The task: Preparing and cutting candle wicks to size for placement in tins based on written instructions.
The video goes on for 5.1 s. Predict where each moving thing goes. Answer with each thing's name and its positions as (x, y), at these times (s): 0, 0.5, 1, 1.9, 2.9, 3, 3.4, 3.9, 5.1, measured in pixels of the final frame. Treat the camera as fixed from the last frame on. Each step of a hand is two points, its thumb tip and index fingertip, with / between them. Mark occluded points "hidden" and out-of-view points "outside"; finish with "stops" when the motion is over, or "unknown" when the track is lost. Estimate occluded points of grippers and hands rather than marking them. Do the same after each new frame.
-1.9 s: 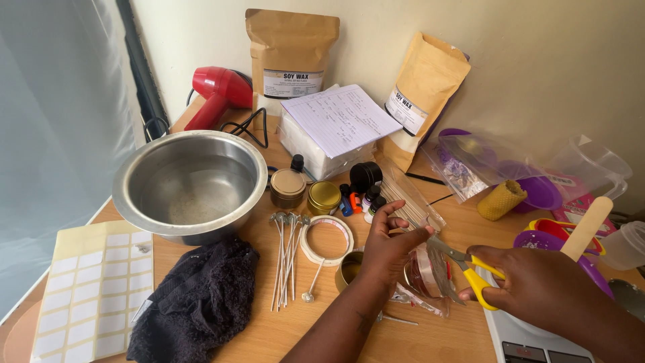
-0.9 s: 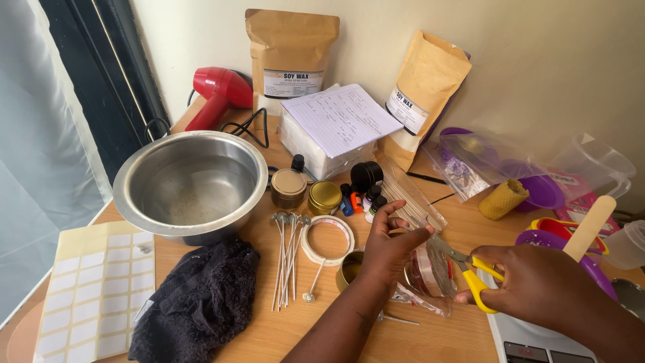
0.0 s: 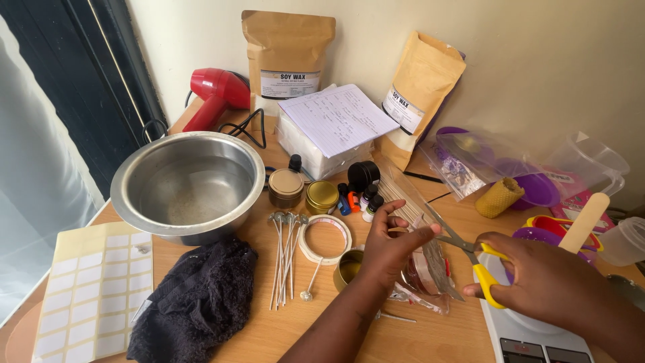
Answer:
yellow-handled scissors: (472, 252) (483, 282) (436, 359) hidden hidden (423, 330) (409, 319) (419, 323) (419, 323)
roll of clear glue dots: (425, 267) (438, 264) stops
small clear glue dot backing piece: hidden (421, 217) (425, 214) (423, 223) (424, 217) (423, 218) (418, 218) (417, 221) (434, 229)
left hand: (433, 228)/(407, 205) (420, 217)/(421, 223) (428, 215)/(416, 222) (427, 227)/(420, 224) (430, 221)/(422, 220) (425, 223)/(417, 220) (421, 221)/(410, 216) (418, 227)/(409, 219) (435, 241)/(429, 223)
right hand: (465, 293)/(481, 262) (472, 329)/(491, 233) (484, 327)/(480, 327) outside/(402, 341) unknown

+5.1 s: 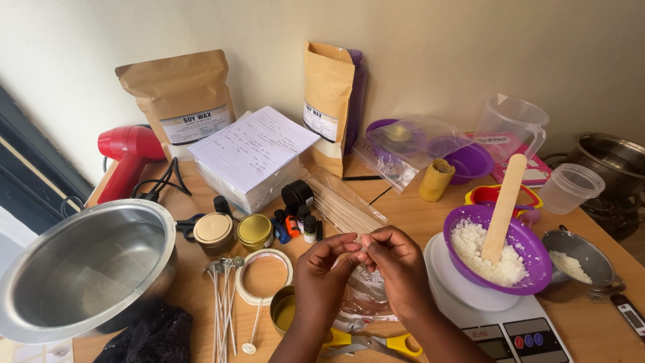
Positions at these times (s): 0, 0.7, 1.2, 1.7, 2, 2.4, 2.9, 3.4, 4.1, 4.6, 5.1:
left hand: (364, 255)/(355, 237) (368, 253)/(362, 251) (367, 254)/(366, 254) (348, 247)/(350, 241) (358, 255)/(350, 230) (356, 250)/(351, 236) (355, 249)/(352, 242) (355, 249)/(354, 247) (351, 247)/(347, 240) (360, 253)/(362, 254) (345, 245)/(359, 267)
right hand: (367, 242)/(366, 246) (365, 251)/(370, 257) (376, 249)/(373, 254) (356, 256)/(353, 240) (364, 248)/(357, 234) (364, 250)/(356, 237) (362, 250)/(355, 240) (362, 250)/(357, 245) (363, 247)/(354, 237) (363, 243)/(360, 248) (366, 245)/(350, 235)

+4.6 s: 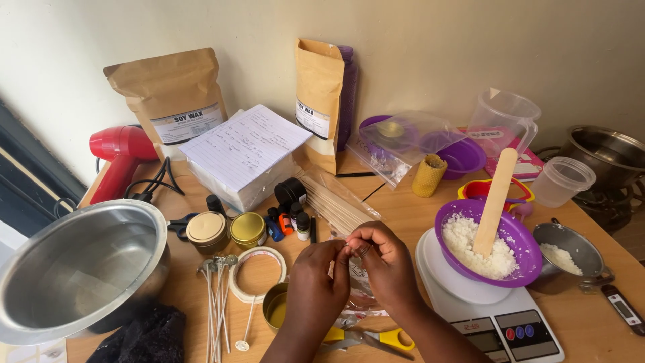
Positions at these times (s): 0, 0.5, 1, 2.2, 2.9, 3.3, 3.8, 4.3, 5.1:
small clear zip bag with red trim: (361, 294) (361, 294) (361, 294) (361, 294) (361, 294) (361, 294) (341, 269) (341, 256) (332, 249)
roll of clear glue dots: (360, 276) (360, 276) (360, 276) (360, 276) (360, 276) (360, 276) (360, 276) (355, 259) (346, 277)
small clear glue dot backing piece: (348, 245) (341, 238) (351, 243) (241, 330) outside (71, 355) stops
left hand: (349, 248)/(351, 249) (334, 241)/(348, 262) (351, 244)/(353, 267) (236, 348)/(234, 329) outside/(43, 362) (241, 314)/(247, 295) (283, 232)/(292, 226) (293, 232)/(299, 224) (328, 265)/(337, 229)
right hand: (352, 239)/(350, 243) (355, 241)/(340, 231) (352, 243)/(349, 244) (340, 276)/(329, 272) (341, 271)/(331, 268) (371, 242)/(362, 237) (333, 303)/(335, 236) (330, 267)/(354, 203) (323, 275)/(361, 205)

